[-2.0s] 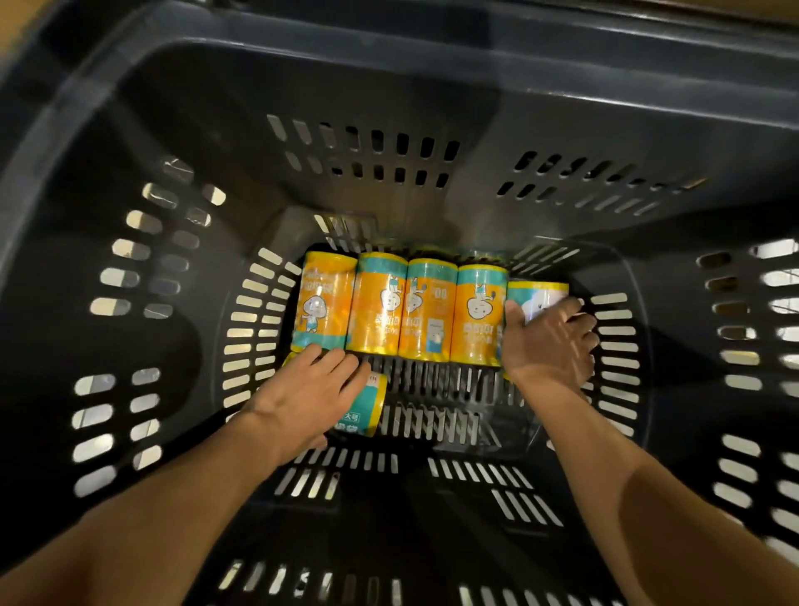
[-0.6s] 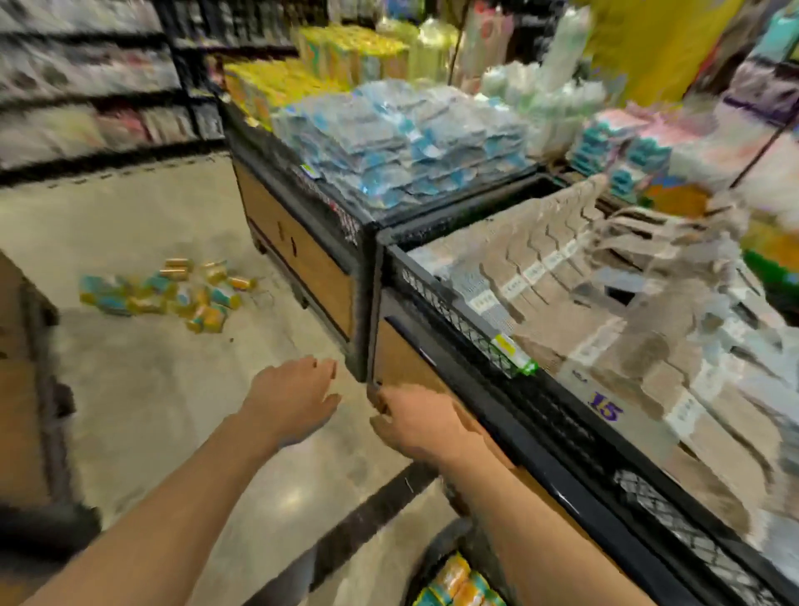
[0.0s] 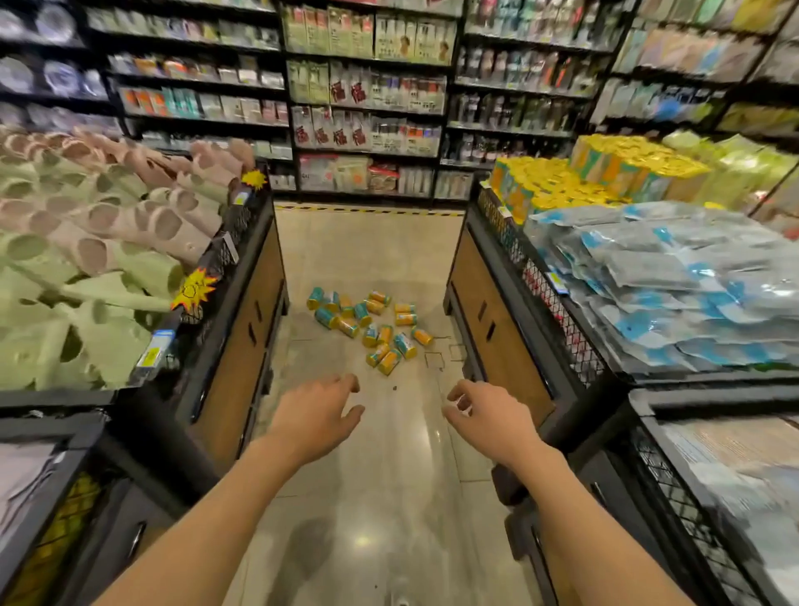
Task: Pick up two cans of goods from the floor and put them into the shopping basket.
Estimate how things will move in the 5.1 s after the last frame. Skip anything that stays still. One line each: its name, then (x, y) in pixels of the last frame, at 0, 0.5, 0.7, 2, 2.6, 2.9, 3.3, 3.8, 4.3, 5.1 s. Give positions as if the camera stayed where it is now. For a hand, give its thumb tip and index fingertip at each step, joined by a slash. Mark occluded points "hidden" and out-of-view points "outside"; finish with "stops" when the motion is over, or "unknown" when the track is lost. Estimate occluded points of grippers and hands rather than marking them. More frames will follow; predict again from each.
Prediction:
orange can with teal band: (377, 355) (377, 355) (377, 355) (377, 355) (377, 353) (374, 339) (376, 267) (419, 171) (505, 209) outside
orange can with teal band: (390, 361) (390, 361) (390, 361) (390, 361) (388, 361) (392, 343) (403, 275) (446, 186) (505, 244) outside
left hand: (366, 404)/(357, 387) (376, 290)/(368, 284) (374, 268)/(368, 264) (375, 335)/(372, 332) (382, 353)/(381, 352) (378, 340)/(378, 337) (383, 265)/(379, 265) (428, 169)/(428, 173) (502, 208)/(521, 212) outside
right hand: (441, 404)/(447, 396) (431, 294)/(435, 294) (420, 274)/(426, 277) (390, 337)/(399, 343) (382, 352)/(393, 360) (385, 337)/(391, 338) (394, 268)/(404, 274) (436, 175)/(456, 190) (508, 232)/(532, 245) outside

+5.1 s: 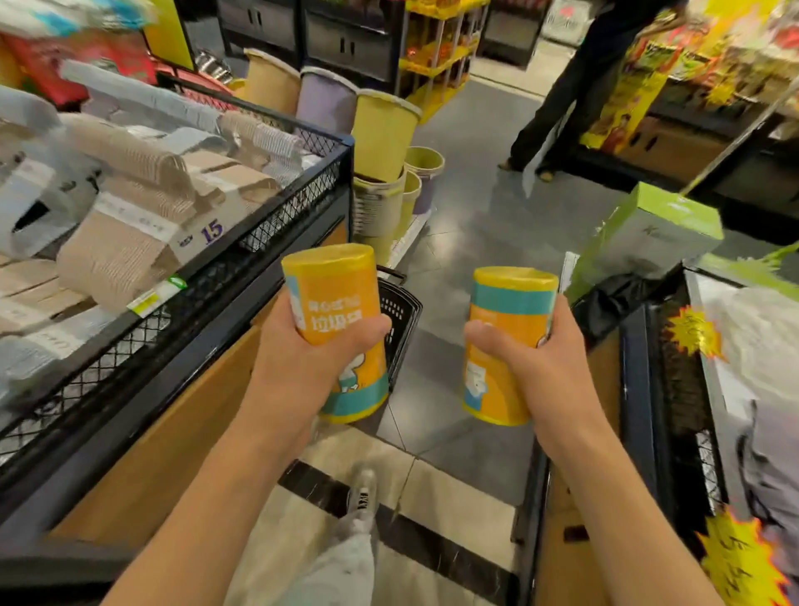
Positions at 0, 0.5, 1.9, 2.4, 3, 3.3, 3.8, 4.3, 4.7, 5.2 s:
orange can with teal band: (338, 332) (342, 177) (348, 311) (334, 363) (322, 382) (321, 382) (329, 387) (329, 387) (329, 387) hidden
orange can with teal band: (508, 345) (439, 169) (362, 316) (372, 372) (371, 378) (368, 373) (370, 364) (370, 364) (370, 364) hidden
left hand: (387, 328)/(348, 291) (373, 161)/(346, 160) (351, 294)/(336, 308) (343, 355)/(334, 369) (331, 372)/(319, 393) (330, 377)/(309, 393) (336, 371)/(326, 375) (347, 331)/(341, 345) (377, 411)/(374, 440) outside
right hand: (470, 330)/(502, 297) (412, 166)/(433, 152) (375, 320)/(353, 315) (382, 369)/(362, 369) (389, 369)/(366, 370) (381, 368)/(363, 368) (357, 354)/(349, 355) (337, 315)/(328, 318) (342, 375)/(331, 370) outside

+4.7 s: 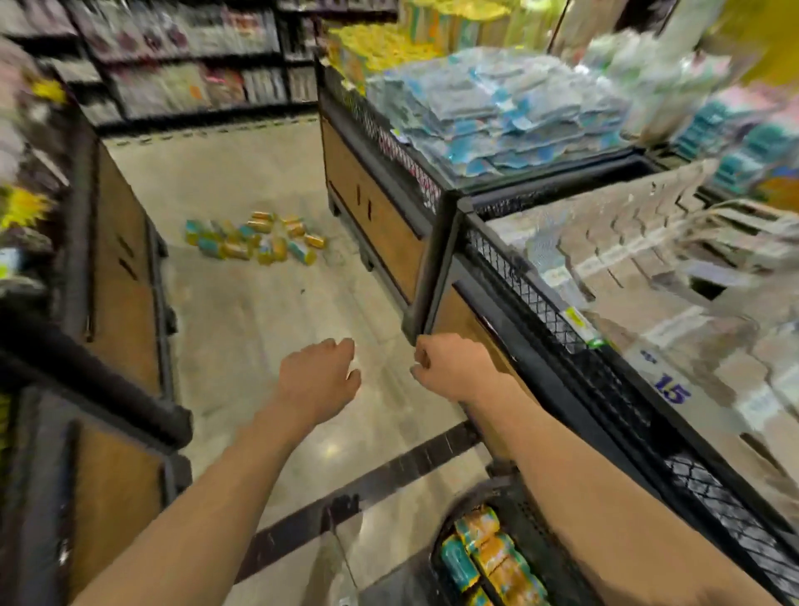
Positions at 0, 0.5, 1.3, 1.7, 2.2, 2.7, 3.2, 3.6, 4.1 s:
teal and pink can: (265, 251) (265, 251) (265, 251) (265, 251) (265, 251) (265, 251) (265, 251) (262, 249) (255, 211)
orange can with teal band: (280, 249) (280, 249) (280, 249) (280, 249) (280, 249) (280, 249) (278, 249) (277, 247) (269, 204)
left hand: (360, 364)/(345, 356) (243, 256)/(234, 252) (201, 131)/(197, 133) (198, 115)/(196, 119) (214, 137)/(210, 141) (248, 209)/(242, 215) (270, 241)/(261, 247) (267, 241)/(259, 245) (259, 206)/(252, 204)
right hand: (410, 365)/(420, 361) (300, 242)/(310, 237) (244, 120)/(253, 122) (237, 104)/(245, 107) (246, 125)/(257, 128) (260, 204)/(273, 207) (271, 244)/(283, 245) (267, 240)/(282, 245) (260, 198)/(270, 198)

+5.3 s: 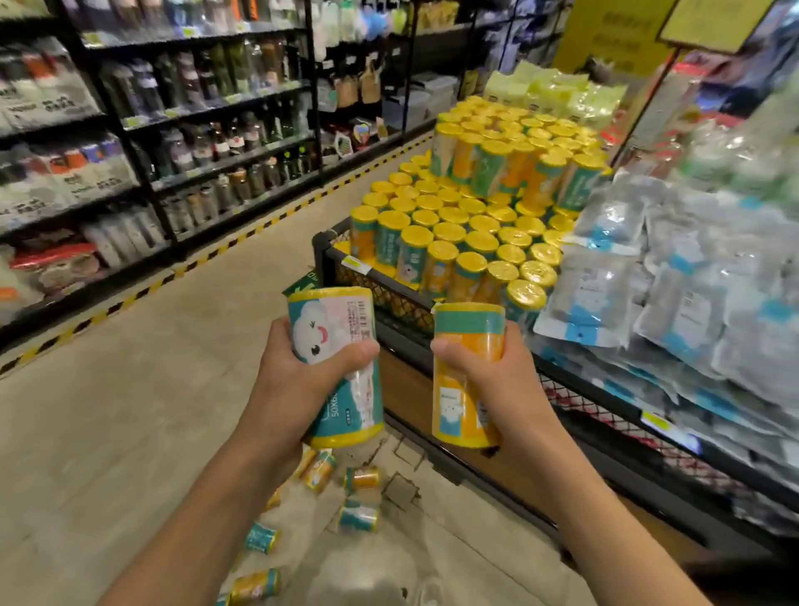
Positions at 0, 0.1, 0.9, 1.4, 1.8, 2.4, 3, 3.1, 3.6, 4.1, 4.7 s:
teal and pink can: (337, 366) (409, 372) outside hidden hidden hidden hidden hidden outside outside outside
orange can with teal band: (467, 374) (538, 401) hidden hidden hidden hidden hidden hidden outside outside outside
left hand: (380, 356)/(338, 322) (457, 368)/(406, 325) unknown
right hand: (433, 343)/(462, 323) (505, 362)/(537, 343) unknown

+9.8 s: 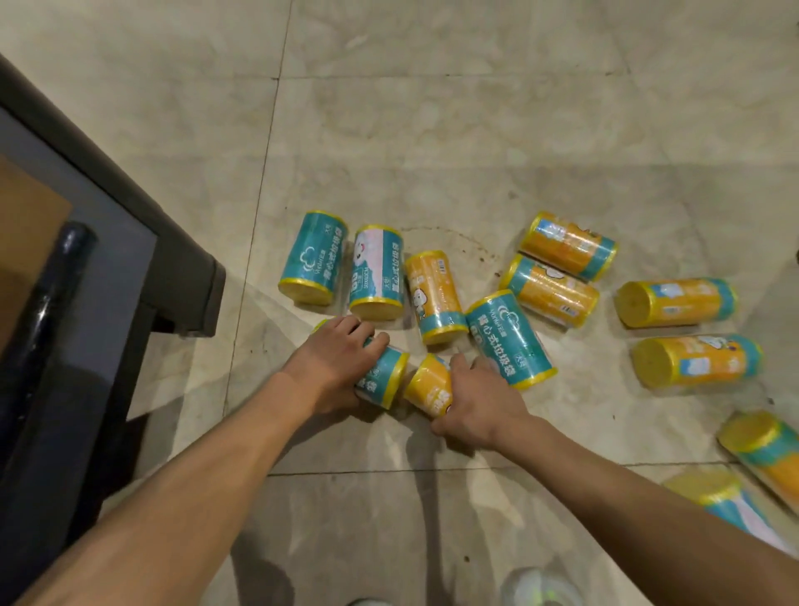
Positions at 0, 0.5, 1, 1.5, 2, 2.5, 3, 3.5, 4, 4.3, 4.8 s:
teal and pink can: (370, 367) (317, 326) hidden hidden hidden hidden hidden hidden hidden hidden hidden
orange can with teal band: (439, 391) (495, 304) hidden hidden hidden hidden hidden hidden hidden hidden hidden
left hand: (363, 398)/(384, 338) (326, 383)/(322, 271) unknown
right hand: (428, 426)/(452, 371) (484, 367)/(503, 257) unknown

